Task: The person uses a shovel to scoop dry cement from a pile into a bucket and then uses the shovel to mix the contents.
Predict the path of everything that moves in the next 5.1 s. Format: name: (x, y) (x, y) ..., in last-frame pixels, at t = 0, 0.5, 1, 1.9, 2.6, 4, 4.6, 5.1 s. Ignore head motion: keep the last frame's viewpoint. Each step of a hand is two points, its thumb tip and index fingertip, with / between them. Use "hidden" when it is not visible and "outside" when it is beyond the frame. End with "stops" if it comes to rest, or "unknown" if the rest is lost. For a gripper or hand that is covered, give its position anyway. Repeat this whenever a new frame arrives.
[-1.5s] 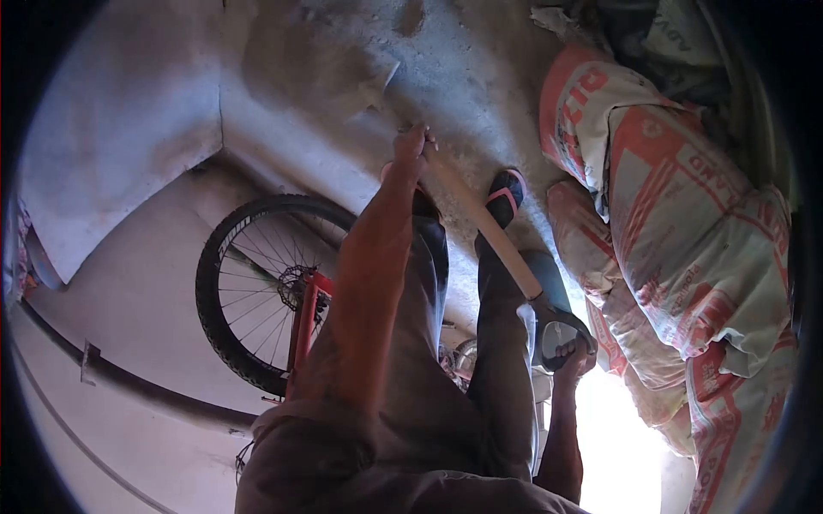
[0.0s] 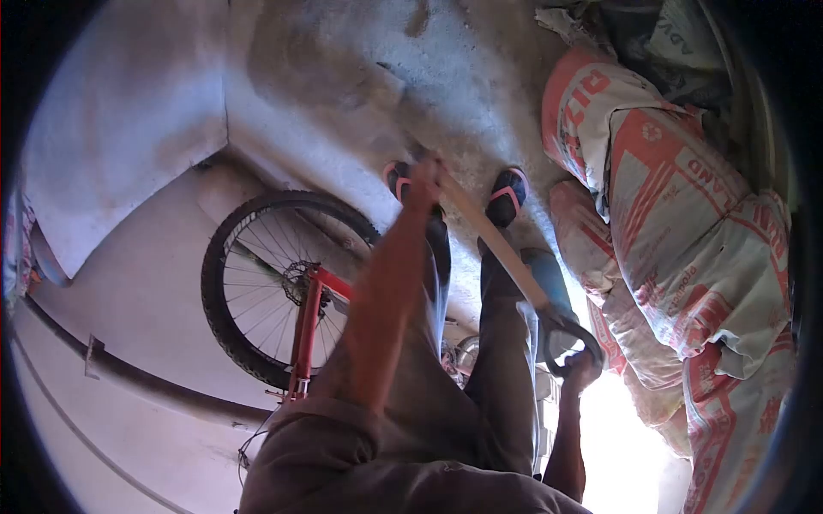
wooden-handled shovel with black D-grip: (457, 195) (430, 191) (503, 250) (509, 234) (553, 256) outside hidden outside
left hand: (444, 166)/(440, 166) (405, 139)/(405, 150) (500, 212)/(501, 221) (476, 138)/(476, 150) (558, 227)/(556, 225) (530, 344)/(559, 320) (372, 321)/(383, 293) (371, 402)/(378, 381)
right hand: (588, 356)/(585, 360) (577, 348)/(577, 352) (601, 402)/(598, 409) (573, 409)/(582, 404) (587, 433)/(588, 429) outside unknown

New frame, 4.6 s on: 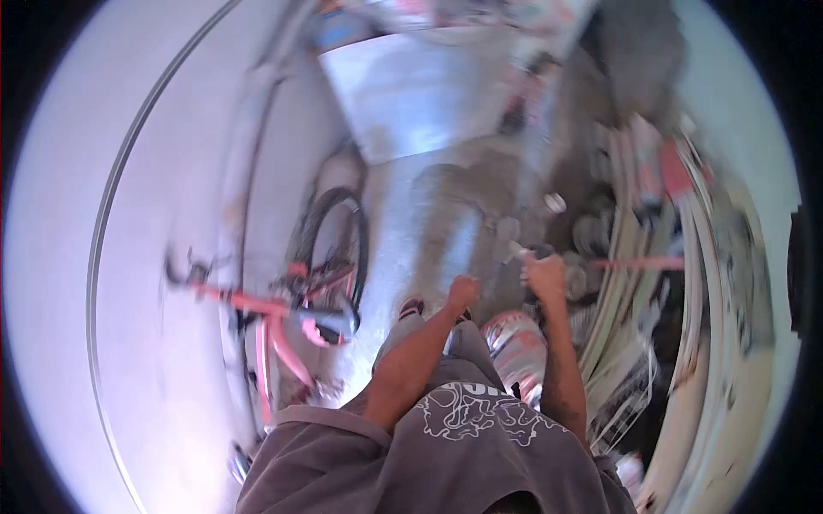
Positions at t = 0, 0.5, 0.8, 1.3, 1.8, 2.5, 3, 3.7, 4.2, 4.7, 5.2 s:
wooden-handled shovel with black D-grip: (525, 252) (507, 252) (506, 256) (504, 238) (490, 257) (488, 254) (507, 250) (558, 224) (582, 228) (583, 230) (560, 259)
blue bucket with wire handle: (400, 410) (400, 410) (400, 410) (400, 410) (400, 410) (400, 410) (377, 387) (392, 348) (441, 246) (505, 157) (521, 162)
left hand: (482, 288)/(477, 289) (424, 314)/(421, 314) (366, 410)/(366, 413) (398, 448)/(406, 442) (396, 436)/(400, 436) (404, 452)/(407, 447) (359, 393)/(363, 392) (394, 352)/(396, 354) (465, 218)/(465, 221) (529, 137)/(535, 134) (543, 132)/(544, 132)
right hand: (525, 254)/(526, 269) (545, 203)/(549, 213) (552, 204)/(559, 208) (566, 177)/(572, 186) (555, 201)/(560, 207) (555, 211)/(558, 220) (557, 240)/(562, 252) (628, 234)/(629, 240) (635, 256)/(634, 262) (631, 275)/(631, 278) (616, 313)/(615, 316)

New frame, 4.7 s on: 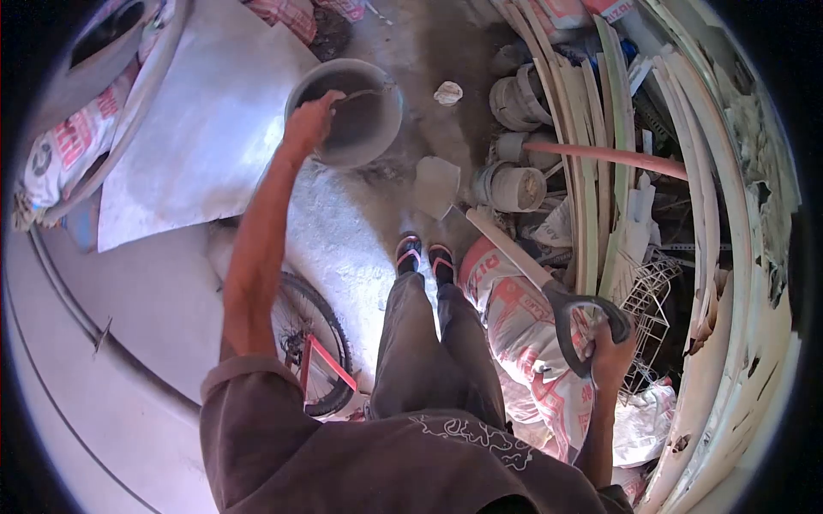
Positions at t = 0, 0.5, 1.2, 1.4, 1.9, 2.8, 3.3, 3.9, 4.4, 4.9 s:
wooden-handled shovel with black D-grip: (504, 243) (493, 245) (486, 258) (481, 272) (467, 329) (434, 313) (464, 287) (434, 295) (469, 330) (485, 324)
blue bucket with wire handle: (343, 113) (373, 84) stops
left hand: (332, 113)/(340, 98) (362, 53)/(364, 49) (395, 62)/(384, 48) (434, 191)/(424, 194) (465, 286)/(462, 290) (428, 273)/(426, 277) (473, 261)/(470, 261) (435, 261)/(433, 263) (467, 294)/(463, 297) (484, 301)/(481, 304)
right hand: (605, 319)/(606, 314) (590, 351)/(592, 346) (565, 370)/(559, 377) (545, 392)/(539, 401) (505, 449)/(500, 453) (467, 416)/(471, 411) (464, 400)/(466, 400) (457, 388)/(461, 382) (495, 435)/(495, 435) (522, 425)/(523, 432)

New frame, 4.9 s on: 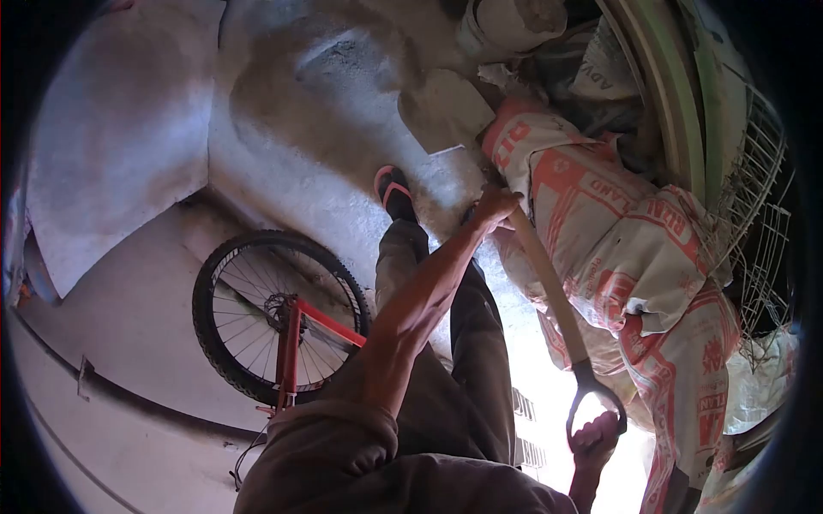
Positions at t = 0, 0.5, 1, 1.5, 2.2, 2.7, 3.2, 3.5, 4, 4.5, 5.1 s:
wooden-handled shovel with black D-grip: (527, 236) (460, 185) (464, 248) (470, 239) (428, 221) (415, 69) (306, 33) (258, 110) (489, 292) (426, 226) (396, 193)
left hand: (521, 197)/(517, 203) (433, 123)/(434, 128) (451, 192)/(452, 196) (458, 206)/(459, 207) (411, 174)/(408, 175) outside outside (161, 9)/(189, 1) (483, 254)/(483, 259) (409, 191)/(409, 194) (375, 146)/(377, 155)
right hand: (603, 418)/(605, 430) (566, 384)/(567, 382) (554, 422)/(556, 418) (570, 374)/(567, 376) (561, 369)/(558, 385) (624, 388)/(613, 408) (427, 340)/(442, 299) (511, 381)/(521, 372) (566, 437)/(568, 435) (558, 356)/(554, 359) (560, 346)/(560, 346)

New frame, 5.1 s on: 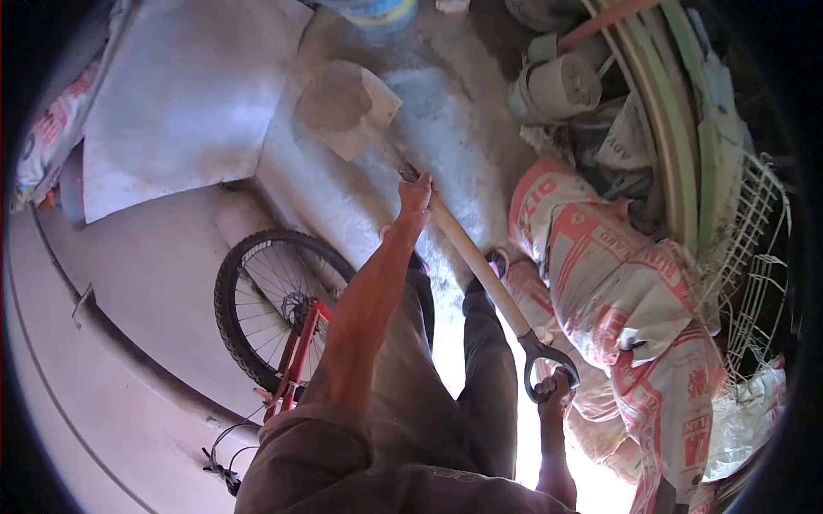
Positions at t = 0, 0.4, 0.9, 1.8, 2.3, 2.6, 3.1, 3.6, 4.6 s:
wooden-handled shovel with black D-grip: (442, 216) (467, 96) (470, 162) (465, 217) (474, 215) (492, 160) (422, 103) (495, 294) (393, 223)
left hand: (431, 175)/(431, 182) (443, 22)/(443, 29) (468, 129)/(472, 139) (461, 185)/(460, 190) (474, 181)/(471, 184) (481, 97)/(476, 102) (442, 109)/(440, 119) (496, 257)/(495, 259) (374, 184)/(376, 191)
right hand: (558, 372)/(558, 373) (568, 344)/(569, 344) (512, 384)/(519, 378) (526, 348)/(528, 344) (543, 384)/(548, 379) (565, 374)/(569, 370) (466, 325)/(478, 307) (545, 453)/(547, 447) (512, 331)/(512, 326)

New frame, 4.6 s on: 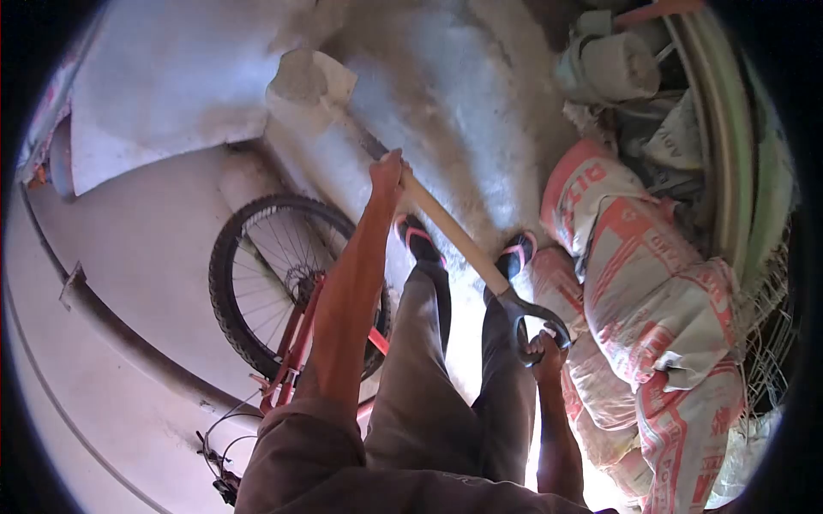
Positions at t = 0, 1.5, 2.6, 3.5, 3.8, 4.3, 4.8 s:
wooden-handled shovel with black D-grip: (419, 195) (529, 297) (518, 103) (551, 235) (535, 299) (518, 210) (509, 188)
left hand: (398, 149)/(401, 157) (533, 277)/(532, 277) (512, 45)/(509, 55) (542, 202)/(542, 184) (542, 279)/(537, 280) (520, 183)/(517, 185) (511, 149)/(506, 154)
right hand: (543, 333)/(545, 328) (577, 449)/(571, 450) (611, 388)/(602, 402) (572, 441)/(575, 438) (547, 469)/(552, 463) (560, 390)/(563, 387) (572, 378)/(576, 374)

